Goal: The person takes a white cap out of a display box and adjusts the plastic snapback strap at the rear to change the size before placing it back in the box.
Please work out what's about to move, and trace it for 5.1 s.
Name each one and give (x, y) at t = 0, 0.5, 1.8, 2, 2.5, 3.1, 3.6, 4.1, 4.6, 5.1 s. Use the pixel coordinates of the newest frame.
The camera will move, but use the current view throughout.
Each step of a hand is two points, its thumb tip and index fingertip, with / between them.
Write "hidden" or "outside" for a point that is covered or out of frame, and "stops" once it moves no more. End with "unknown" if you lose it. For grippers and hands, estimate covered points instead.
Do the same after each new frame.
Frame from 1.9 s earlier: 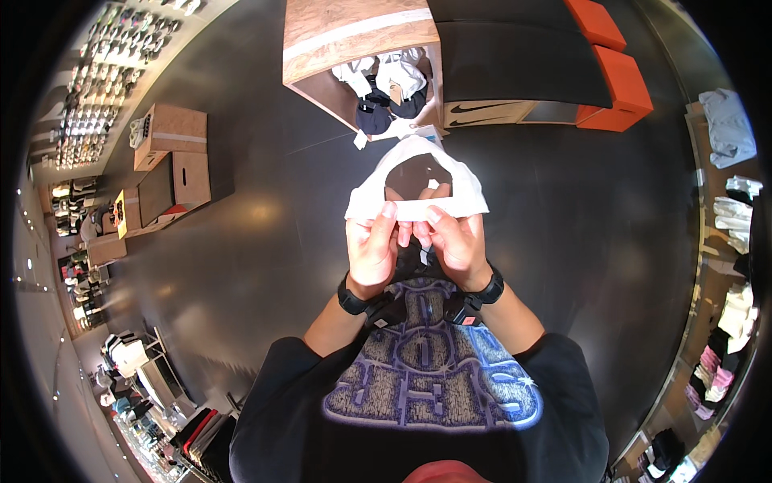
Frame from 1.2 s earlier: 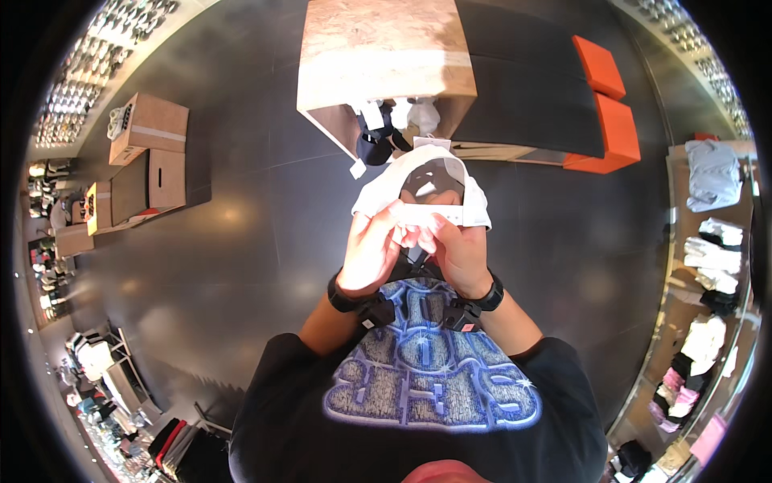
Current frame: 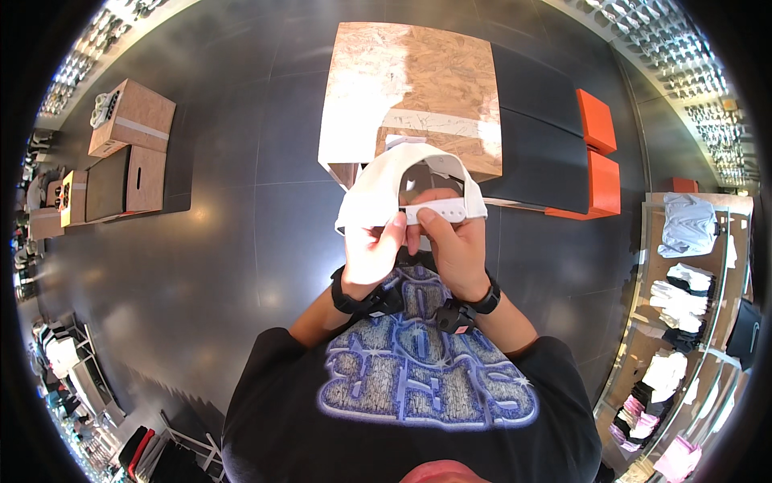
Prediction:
white snapback cap: (408, 187) (409, 191) (401, 191) (402, 187) (406, 181) (396, 188) (394, 198) (402, 203) (407, 197) (415, 202)
left hand: (403, 214)/(410, 213) (396, 216)/(403, 208) (405, 221)/(399, 203) (410, 223)/(405, 206) (408, 218)/(409, 204) (405, 236)/(408, 217) (396, 222)/(408, 198) (413, 227)/(420, 194) (421, 237)/(430, 211) (428, 247)/(435, 199)
right hand: (425, 214)/(417, 203) (416, 232)/(412, 214) (420, 217)/(417, 210) (424, 214)/(420, 214) (424, 214)/(426, 211) (453, 233)/(442, 215) (451, 234)/(445, 217) (448, 235)/(439, 216) (458, 241)/(445, 232) (463, 245)/(449, 236)

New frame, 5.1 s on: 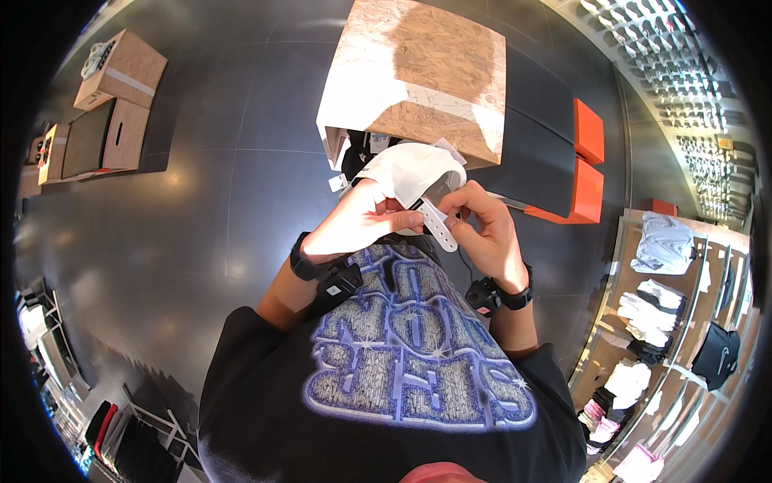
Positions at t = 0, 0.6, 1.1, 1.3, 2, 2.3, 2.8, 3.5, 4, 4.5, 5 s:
white snapback cap: (411, 175) (415, 180) (408, 190) (420, 190) (475, 177) (505, 173) (506, 187) (518, 190) (516, 190) (515, 187) (504, 185)
left hand: (420, 222)/(432, 175) (420, 224)/(431, 182) (433, 229)/(429, 221) (437, 230)/(430, 225) (480, 217)/(474, 201) (504, 209)/(498, 196) (510, 218)/(507, 209) (515, 216)/(512, 211) (510, 224)/(507, 221) (505, 222)/(501, 215) (502, 222)/(496, 220)
right hand: (455, 224)/(442, 213) (446, 226)/(445, 218) (442, 228)/(449, 227) (448, 228)/(454, 225) (489, 216)/(493, 211) (512, 206)/(511, 206) (516, 215)/(517, 217) (520, 222)/(520, 226) (517, 222)/(513, 224) (513, 220)/(512, 217) (514, 222)/(508, 220)

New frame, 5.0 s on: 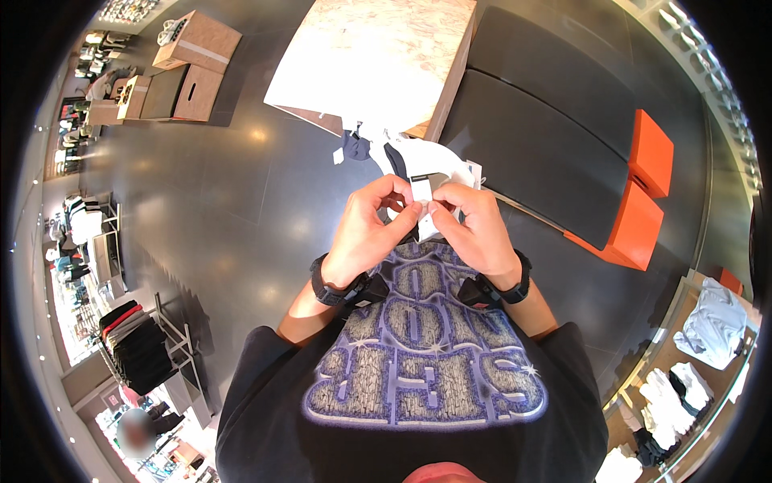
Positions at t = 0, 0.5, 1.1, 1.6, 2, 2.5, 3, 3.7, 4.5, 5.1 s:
white snapback cap: (428, 164) (437, 165) (431, 168) (436, 168) (436, 165) (437, 166) (433, 164) (434, 163) (431, 168) (421, 183)
left hand: (419, 207)/(412, 204) (419, 209)/(414, 204) (415, 216)/(412, 205) (418, 207)/(415, 200) (416, 207)/(412, 203) (420, 207)/(409, 210) (413, 206)/(408, 207) (416, 209)/(412, 201) (410, 214)/(407, 203) (390, 204)/(412, 180)
right hand: (433, 209)/(432, 207) (423, 215)/(431, 213) (427, 218)/(435, 215) (429, 213)/(434, 208) (430, 213)/(433, 207) (426, 213)/(433, 208) (425, 213)/(421, 199) (426, 207)/(421, 189) (419, 212)/(415, 180) (455, 224)/(452, 198)

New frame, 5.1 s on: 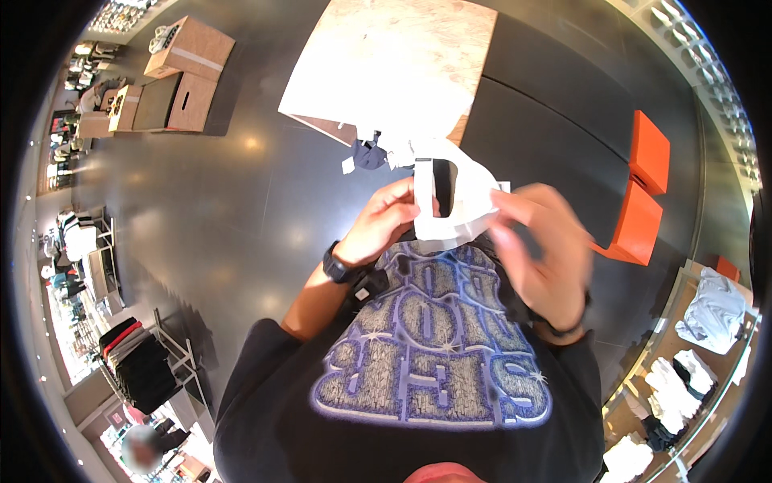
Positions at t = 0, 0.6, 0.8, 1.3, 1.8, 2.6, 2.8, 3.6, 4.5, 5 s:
white snapback cap: (452, 193) (364, 164) (378, 169) (397, 182) (392, 158) (438, 154) (445, 158) (407, 132) stops
left hand: (422, 214)/(443, 190) (426, 204)/(439, 192) (410, 191)/(418, 188) (385, 188)/(384, 178) (366, 138)/(374, 126) (411, 137)/(420, 130) (421, 140)/(423, 131) (408, 162)/(418, 143) (324, 273)/(325, 276) (348, 267)/(351, 268)
right hand: (505, 239)/(506, 214) outside outside outside outside outside outside outside (509, 482)/outside (444, 451)/(491, 474)

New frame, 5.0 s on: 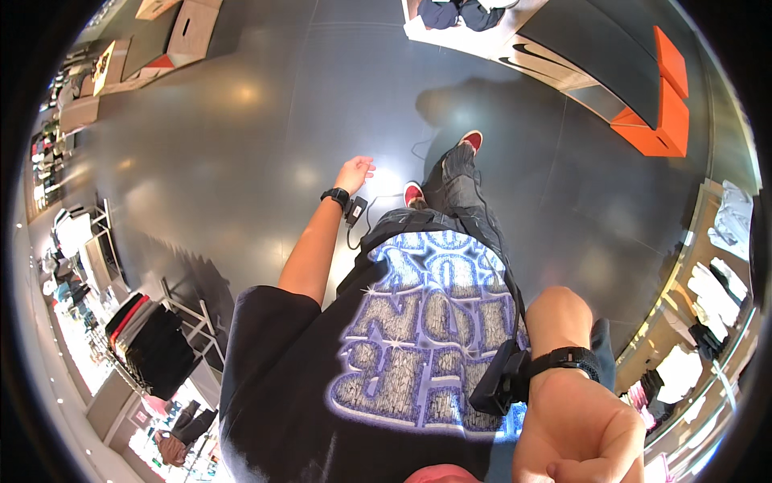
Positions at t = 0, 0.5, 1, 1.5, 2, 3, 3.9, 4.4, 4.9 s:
white cap with polka-dot strap: outside outside outside outside outside (461, 41) (613, 113) (622, 141) (648, 158)
left hand: (366, 164)/(370, 164) (368, 237)/(372, 237) (367, 189)/(373, 188) (387, 113)/(389, 115) (461, 31)/(459, 6) (434, 58)/(441, 54) (557, 107)/(577, 87) (573, 131)/(566, 101) (588, 138)/(576, 129)

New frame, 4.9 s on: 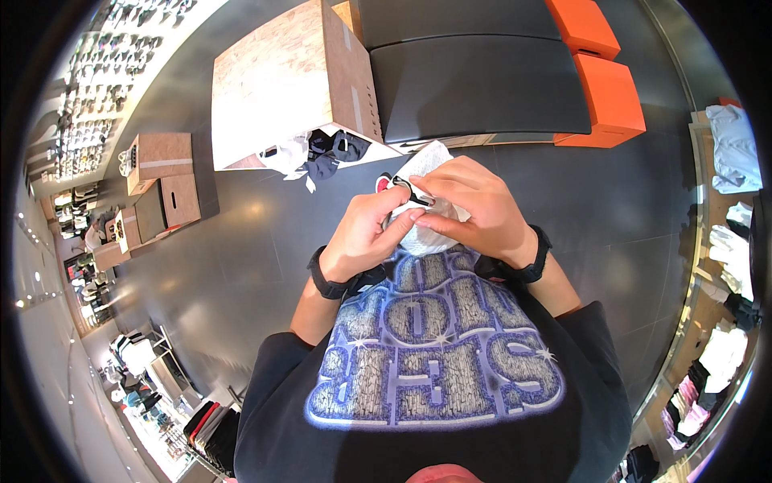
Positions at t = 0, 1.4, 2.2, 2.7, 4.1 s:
white cap with polka-dot strap: (429, 205) (437, 212) (436, 239) (439, 240) (427, 224)
left hand: (417, 213)/(411, 210) (416, 219)/(428, 216) (417, 228)/(431, 237) (417, 230)/(437, 225) (413, 224)/(413, 216)
right hand: (428, 214)/(421, 182) (421, 230)/(434, 208) (477, 166)/(475, 176) (493, 166)/(484, 174) (456, 196)/(456, 183)

